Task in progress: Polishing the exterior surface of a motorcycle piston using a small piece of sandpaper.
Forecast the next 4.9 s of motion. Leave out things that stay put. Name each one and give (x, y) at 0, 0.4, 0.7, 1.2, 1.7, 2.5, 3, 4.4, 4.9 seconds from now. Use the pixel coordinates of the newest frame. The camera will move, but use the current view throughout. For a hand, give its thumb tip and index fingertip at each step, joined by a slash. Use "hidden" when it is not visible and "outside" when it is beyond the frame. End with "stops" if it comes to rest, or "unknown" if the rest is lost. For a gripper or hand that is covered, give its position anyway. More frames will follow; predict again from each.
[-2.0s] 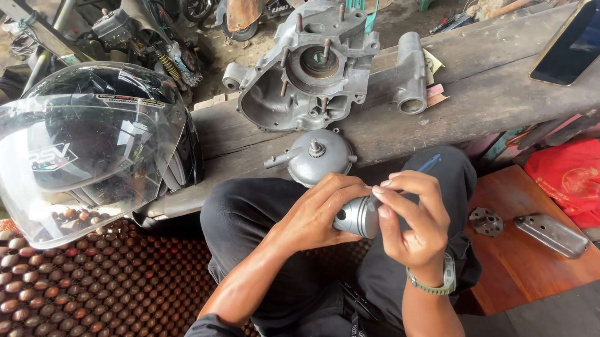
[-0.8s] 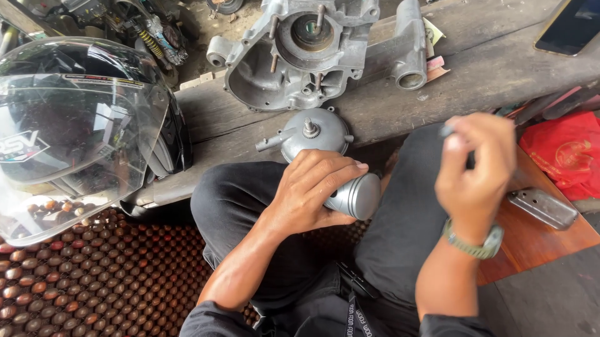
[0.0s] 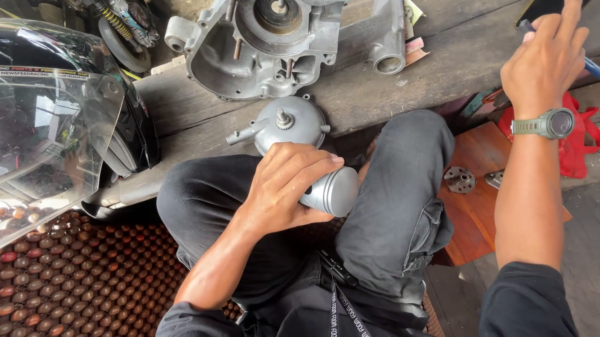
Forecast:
silver motorcycle piston: (330, 191) (329, 183) (328, 181) (323, 179) (318, 171) (306, 168) (291, 161) (302, 165) (300, 166)
blue-handled file with sandpaper: (557, 47) (438, 100) (386, 157) (367, 154) (361, 143) (346, 138) (334, 133) (352, 127) (347, 135)
left hand: (344, 201)/(339, 161) (343, 198)/(336, 154) (347, 193)/(338, 150) (340, 189)/(330, 146) (331, 179)/(322, 137) (325, 178)/(308, 134) (314, 168)/(291, 127) (319, 171)/(301, 131) (316, 171)/(297, 134)
right hand: (536, 39)/(537, 31) (440, 103)/(441, 91) (369, 180)/(358, 166) (345, 176)/(329, 167) (341, 155)/(326, 145) (327, 154)/(310, 149) (312, 167)/(293, 166) (330, 155)/(311, 148) (322, 159)/(305, 150)

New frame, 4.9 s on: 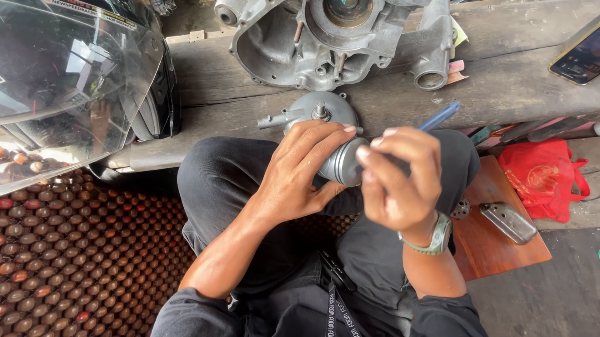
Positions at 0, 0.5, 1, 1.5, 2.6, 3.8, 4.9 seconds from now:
blue-handled file with sandpaper: (405, 139) (390, 158) (398, 150) (409, 140) (407, 140) (392, 158) (398, 160)
right hand: (372, 159)/(356, 147) (362, 182)/(330, 178) (363, 171)/(344, 165) (376, 160)/(359, 146) (375, 158)/(362, 147) (349, 179)/(338, 178) (353, 195)/(352, 183)

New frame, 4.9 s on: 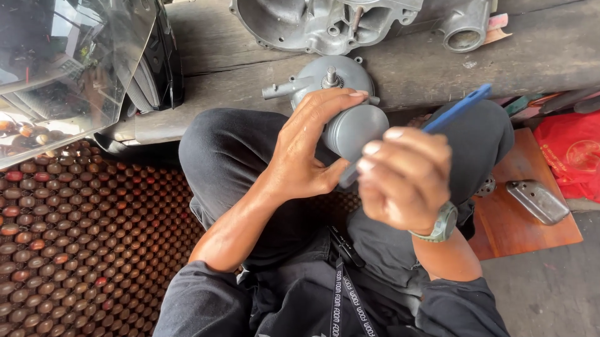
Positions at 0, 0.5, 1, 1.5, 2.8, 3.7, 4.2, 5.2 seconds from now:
silver motorcycle piston: (355, 131) (355, 132) (352, 135) (350, 136) (345, 36) (384, 64) (366, 89) (356, 105)
blue-handled file with sandpaper: (417, 134) (413, 135) (430, 121) (407, 140) outside (445, 0) (431, 37) (421, 57)
left hand: (373, 157)/(360, 96) (374, 155)/(359, 97) (373, 153)/(358, 97) (359, 146)/(353, 99) (367, 79)/outside (413, 102)/(397, 25) (387, 124)/(373, 52) (380, 134)/(359, 75)
right hand: (364, 173)/(364, 160) (360, 168)/(356, 159) (384, 146)/(378, 137) (364, 169)/(360, 164) (380, 55)/(380, 50) (414, 65)/(406, 51) (400, 84)/(389, 76) (394, 105)/(381, 85)

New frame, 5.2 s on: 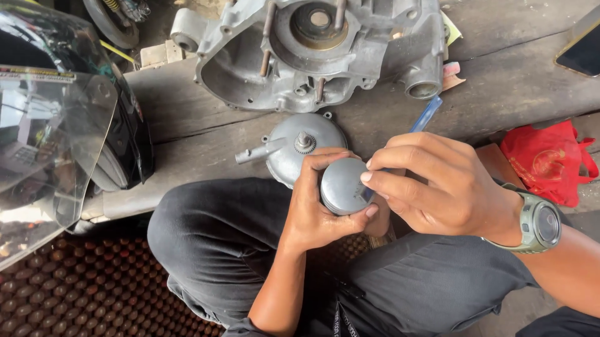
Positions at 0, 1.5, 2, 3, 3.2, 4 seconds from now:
blue-handled file with sandpaper: (403, 145) (380, 187) (381, 197) (395, 206) (394, 207) (388, 216)
left hand: (372, 212)/(344, 157) (363, 216)/(341, 150) (352, 216)/(345, 153) (351, 212)/(344, 154) (350, 214)/(339, 150) (328, 214)/(336, 148)
right hand: (383, 186)/(368, 177) (387, 186)/(387, 176) (385, 199)/(388, 184) (398, 200)/(393, 188) (397, 202)/(393, 190) (391, 213)/(383, 200)

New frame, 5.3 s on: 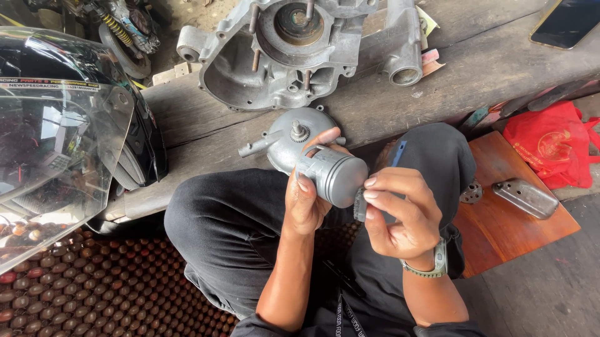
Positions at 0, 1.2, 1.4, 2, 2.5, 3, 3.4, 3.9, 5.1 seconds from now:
silver motorcycle piston: (333, 176) (357, 167) (348, 165) (320, 172) (322, 176) stops
blue-handled file with sandpaper: (364, 199) (391, 188) (377, 186) (354, 194) (354, 198) (349, 200) (350, 195) (354, 185) (357, 179)
left hand: (298, 181)/(334, 131) (323, 156)/(362, 128) (309, 148)/(348, 127) (277, 151)/(322, 138) (278, 156)/(322, 144) (279, 155)/(324, 146) (278, 156)/(322, 146) (282, 160)/(323, 148) (289, 162)/(325, 137)
right hand: (367, 201)/(364, 191) (390, 186)/(399, 178) (378, 187)/(384, 174) (361, 193)/(358, 180) (363, 196)/(360, 185) (359, 196)/(355, 186) (358, 195)/(353, 183) (360, 187)/(358, 173) (362, 181)/(362, 173)

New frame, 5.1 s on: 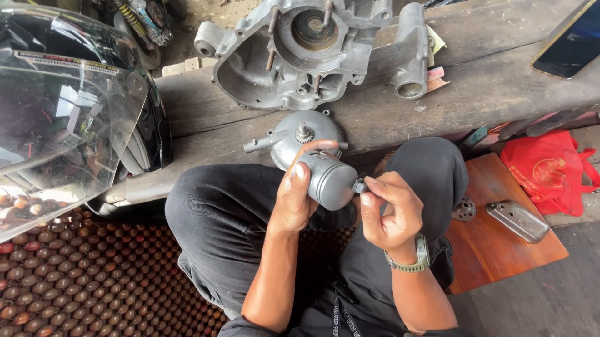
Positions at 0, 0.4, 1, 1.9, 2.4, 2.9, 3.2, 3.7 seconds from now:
blue-handled file with sandpaper: (360, 186) (363, 187) (366, 187) (361, 188) (352, 202) (346, 206) (338, 212) (350, 200)
left hand: (298, 164)/(333, 144) (298, 167)/(337, 144) (317, 177)/(342, 153) (317, 180)/(337, 155) (328, 179)/(337, 153) (327, 177)/(333, 151) (325, 172)/(334, 147) (330, 175)/(334, 148)
right hand: (365, 188)/(366, 181) (367, 189)/(368, 180) (372, 189)/(371, 180) (367, 189)/(366, 180) (354, 201)/(356, 191) (353, 203)/(353, 193) (348, 207)/(345, 197) (358, 200)/(358, 189)

